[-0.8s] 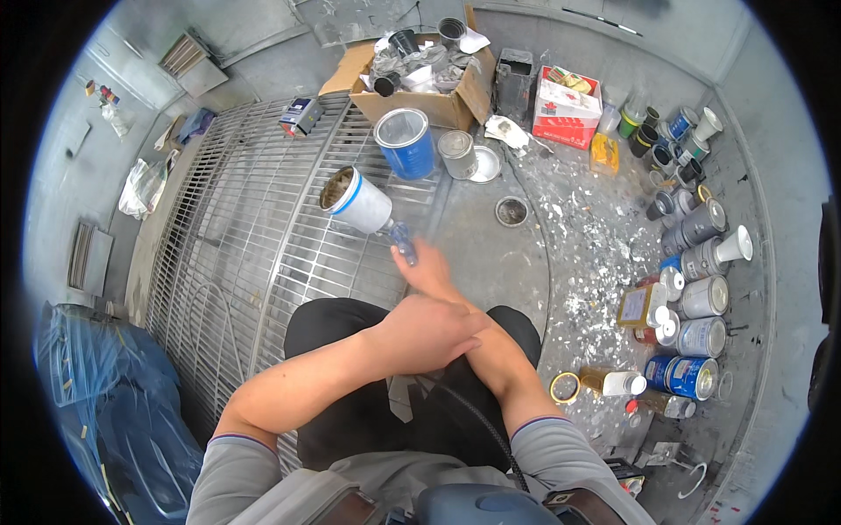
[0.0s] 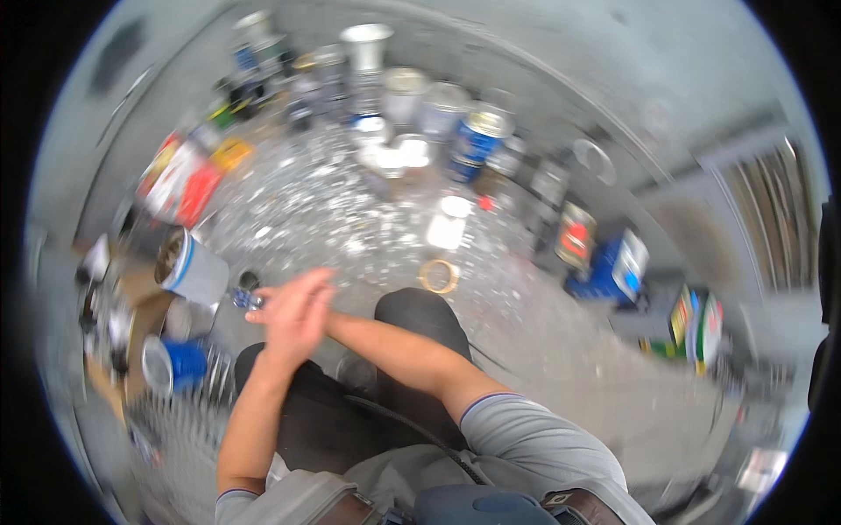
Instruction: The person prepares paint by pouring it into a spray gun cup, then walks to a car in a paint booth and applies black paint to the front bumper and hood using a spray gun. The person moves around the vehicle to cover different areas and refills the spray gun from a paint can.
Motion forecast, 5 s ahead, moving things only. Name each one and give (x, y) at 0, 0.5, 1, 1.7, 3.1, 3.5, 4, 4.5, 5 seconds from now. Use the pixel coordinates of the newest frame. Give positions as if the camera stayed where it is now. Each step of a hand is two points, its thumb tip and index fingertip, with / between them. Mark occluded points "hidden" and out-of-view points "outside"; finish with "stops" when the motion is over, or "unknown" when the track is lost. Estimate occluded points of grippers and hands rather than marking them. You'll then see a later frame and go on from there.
spray gun with paint cup: (210, 278) (618, 242) (486, 230) (369, 239) (494, 276) (480, 258) (492, 283) (500, 288) (505, 311)
large green drum with red handle: (683, 328) (683, 328) (683, 328) (683, 328) (626, 392) (623, 389) (627, 392) (628, 394) (626, 400)
gray rectangular can with yellow top and blue cap: (650, 310) (650, 310) (650, 310) (658, 285) (666, 289) stops
left hand: (325, 292)/(326, 271) (541, 306)/(556, 281) (467, 284)/(473, 284) (403, 326)/(403, 310) (454, 314)/(460, 314) (445, 307)/(450, 306) (449, 315)/(454, 316) (453, 315)/(458, 317) (461, 324)/(466, 325)
right hand: (259, 318)/(257, 300) (556, 268)/(565, 258) (662, 336)/(682, 349) (670, 290)/(688, 297) (631, 431)/(635, 427) (645, 378)/(641, 392) (644, 382)/(644, 399) (642, 398)/(641, 402) (658, 418)/(655, 422)

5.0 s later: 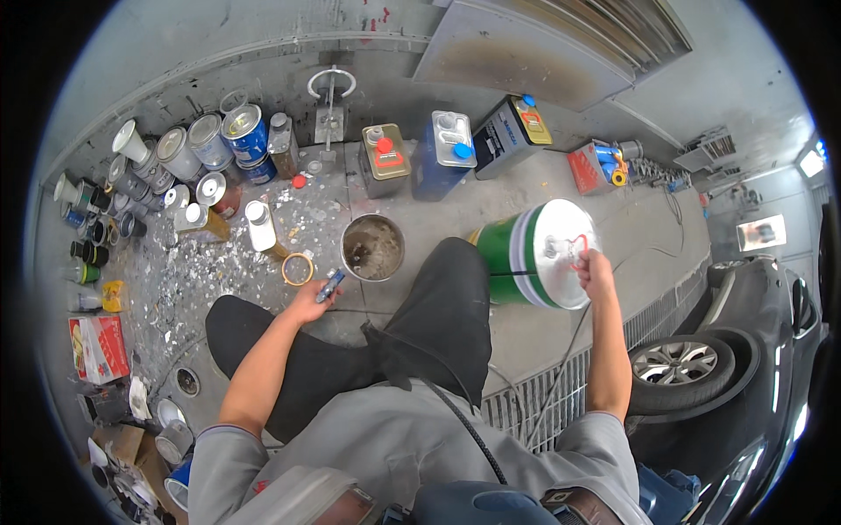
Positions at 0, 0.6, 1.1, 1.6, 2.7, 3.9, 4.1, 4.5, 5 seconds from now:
spray gun with paint cup: (360, 259) (391, 265) (409, 268) (408, 264) (403, 205) (292, 179) (237, 208) (235, 219) (274, 168)
large green drum with red handle: (536, 256) (538, 267) (529, 272) (514, 270) (537, 228) (516, 205) stops
left hand: (332, 295)/(337, 294) (343, 301)/(347, 298) (353, 302)/(361, 295) (355, 298)/(360, 293) (360, 265)/(362, 265) (295, 276)/(299, 262) (270, 292)/(266, 287) (267, 296)/(262, 287) (295, 263)/(284, 237)
right hand: (584, 251)/(583, 257) (469, 269)/(478, 284) (396, 233)/(406, 245) (368, 245)/(382, 248) (596, 184)/(587, 179) (301, 241)/(315, 220) (265, 229)/(281, 216) (250, 205)/(254, 190) (264, 234)/(271, 225)

